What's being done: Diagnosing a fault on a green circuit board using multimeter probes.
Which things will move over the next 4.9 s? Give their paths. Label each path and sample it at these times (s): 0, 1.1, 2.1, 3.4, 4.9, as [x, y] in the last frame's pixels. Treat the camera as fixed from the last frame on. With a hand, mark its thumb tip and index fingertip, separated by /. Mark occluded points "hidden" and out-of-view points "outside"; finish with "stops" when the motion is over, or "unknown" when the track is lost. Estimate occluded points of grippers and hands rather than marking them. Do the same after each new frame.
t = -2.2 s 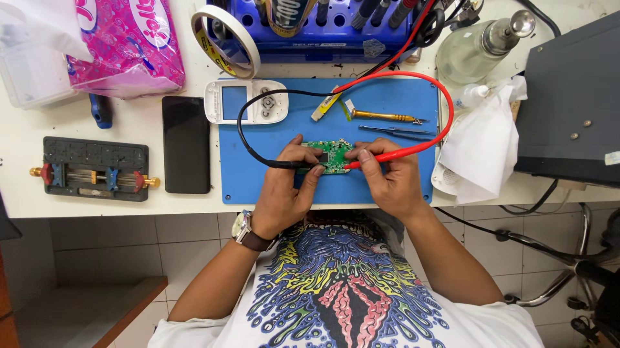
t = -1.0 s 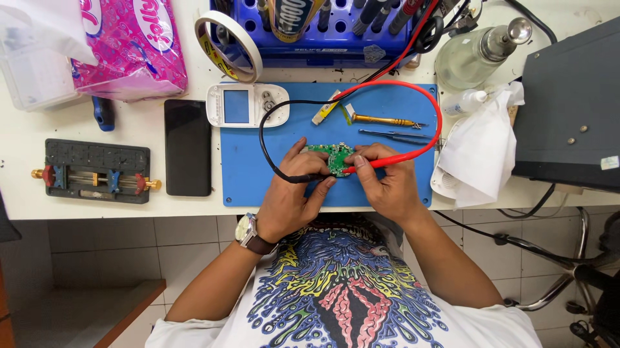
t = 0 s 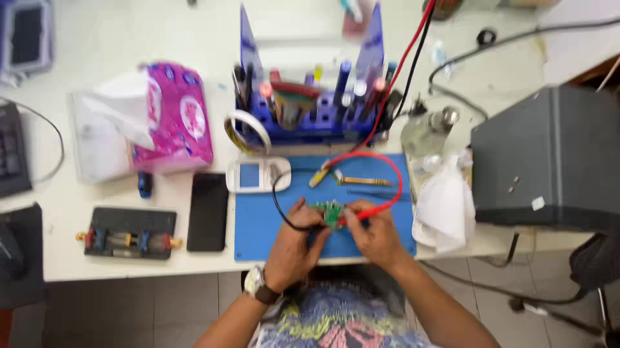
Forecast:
red multimeter probe: [364, 215] [365, 217] [377, 212] [374, 219] [370, 219]
right hand: [348, 211]/[346, 216] [347, 215]/[341, 220] [359, 205]/[355, 213] [351, 213]/[350, 223] [349, 215]/[349, 220]

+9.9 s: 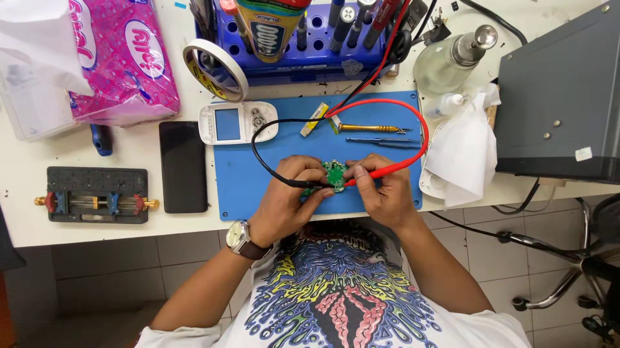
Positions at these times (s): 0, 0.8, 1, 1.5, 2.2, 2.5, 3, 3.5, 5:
green circuit board: [332, 175] [333, 175] [333, 178] [318, 186] [318, 186] [318, 186] [318, 186] [318, 186] [284, 186]
red multimeter probe: [382, 172] [378, 173] [372, 175] [366, 156] [375, 146] [403, 105] [372, 72] [386, 90] [388, 83]
black multimeter probe: [303, 184] [306, 184] [307, 184] [311, 177] [352, 144] [391, 119] [363, 84] [394, 91] [397, 83]
left hand: [332, 190]/[325, 183] [333, 188]/[327, 183] [334, 191]/[327, 186] [324, 191]/[319, 178] [305, 168]/[280, 125] [308, 108]/[306, 77] [313, 83]/[307, 49] [313, 120]/[292, 85] [266, 204]/[258, 183]
right hand: [356, 165]/[353, 180] [352, 167]/[349, 179] [351, 170]/[350, 178] [353, 167]/[339, 143] [352, 151]/[341, 144] [419, 99]/[375, 83] [372, 80]/[346, 72] [377, 91]/[391, 71] [287, 199]/[270, 163]

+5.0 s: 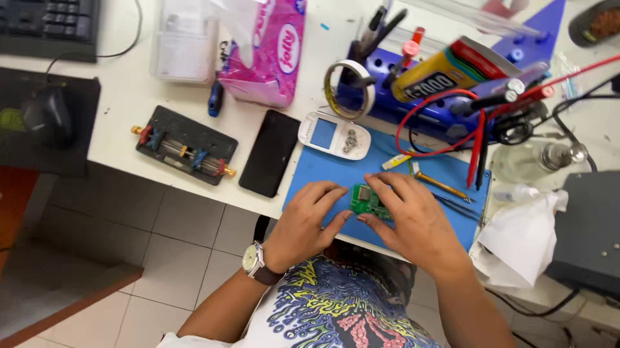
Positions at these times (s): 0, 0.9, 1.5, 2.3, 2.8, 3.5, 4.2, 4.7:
green circuit board: [370, 202] [360, 205] [360, 205] [362, 184] [381, 187] [405, 199] [411, 190] [407, 195]
black circuit board holder clamp: [186, 145] [176, 145] [303, 146] [436, 193] [399, 204] [404, 196] stops
left hand: [347, 211]/[349, 190] [179, 216]/[183, 205] [260, 221]/[259, 203] [353, 201]/[350, 162] [378, 210]/[365, 167] [385, 206]/[401, 176] [389, 194]/[407, 162] [386, 199]/[407, 169]
right hand: [362, 214]/[364, 178] [192, 185]/[187, 127] [327, 194]/[333, 131] [444, 243]/[477, 184] [404, 230]/[417, 183] [409, 219]/[428, 176] [406, 210]/[425, 172] [403, 214]/[417, 177]

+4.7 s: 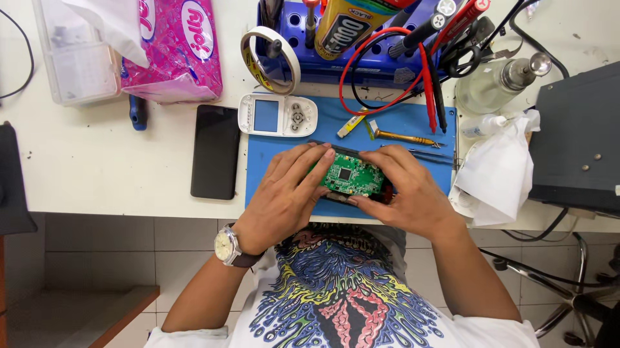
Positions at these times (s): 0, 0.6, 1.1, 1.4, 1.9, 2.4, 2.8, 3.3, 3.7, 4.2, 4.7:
green circuit board: [349, 175] [367, 166] [356, 177] [349, 173] [345, 173] [343, 172] [343, 171] stops
black circuit board holder clamp: [347, 177] [338, 179] [342, 178] [345, 165] stops
left hand: [329, 185]/[337, 150] [321, 202]/[314, 150] [323, 203]/[320, 141] [338, 198]/[308, 137] [325, 208]/[307, 147] [317, 197]/[297, 160] [321, 200]/[299, 155] stops
right hand: [352, 195]/[357, 153] [370, 189]/[384, 153] [352, 201]/[369, 168] [342, 198]/[366, 169] [328, 204]/[357, 172] [331, 198]/[355, 170] [329, 199]/[359, 173] [337, 206]/[361, 173] [343, 200]/[357, 181] [342, 202]/[360, 174] [347, 199]/[358, 186]

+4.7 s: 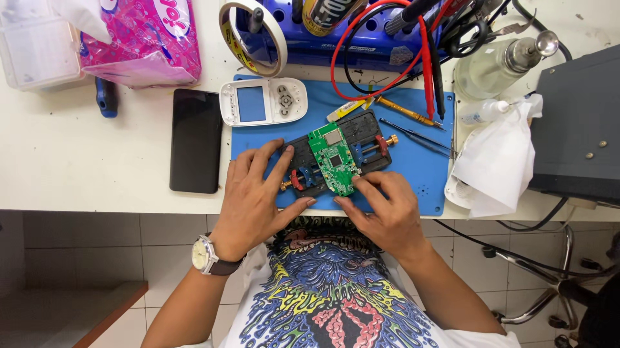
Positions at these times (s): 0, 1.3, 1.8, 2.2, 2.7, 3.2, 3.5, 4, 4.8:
green circuit board: [334, 159] [334, 161] [365, 138] [372, 134] [336, 162] [333, 164] [335, 167] [343, 169] [335, 147]
left hand: [312, 197]/[293, 150] [312, 198]/[291, 150] [311, 197]/[291, 151] [312, 196]/[292, 149] [314, 199]/[294, 150] [332, 180]/[304, 136] [332, 180]/[305, 144] [337, 169]/[311, 147] [328, 146]/[303, 120]
right hand: [339, 193]/[351, 180] [337, 197]/[347, 186] [401, 160]/[388, 171] [397, 167]/[392, 170] [355, 192]/[357, 192] [345, 196]/[350, 191] [353, 196]/[354, 191] [373, 189]/[372, 195] [369, 169]/[360, 172]

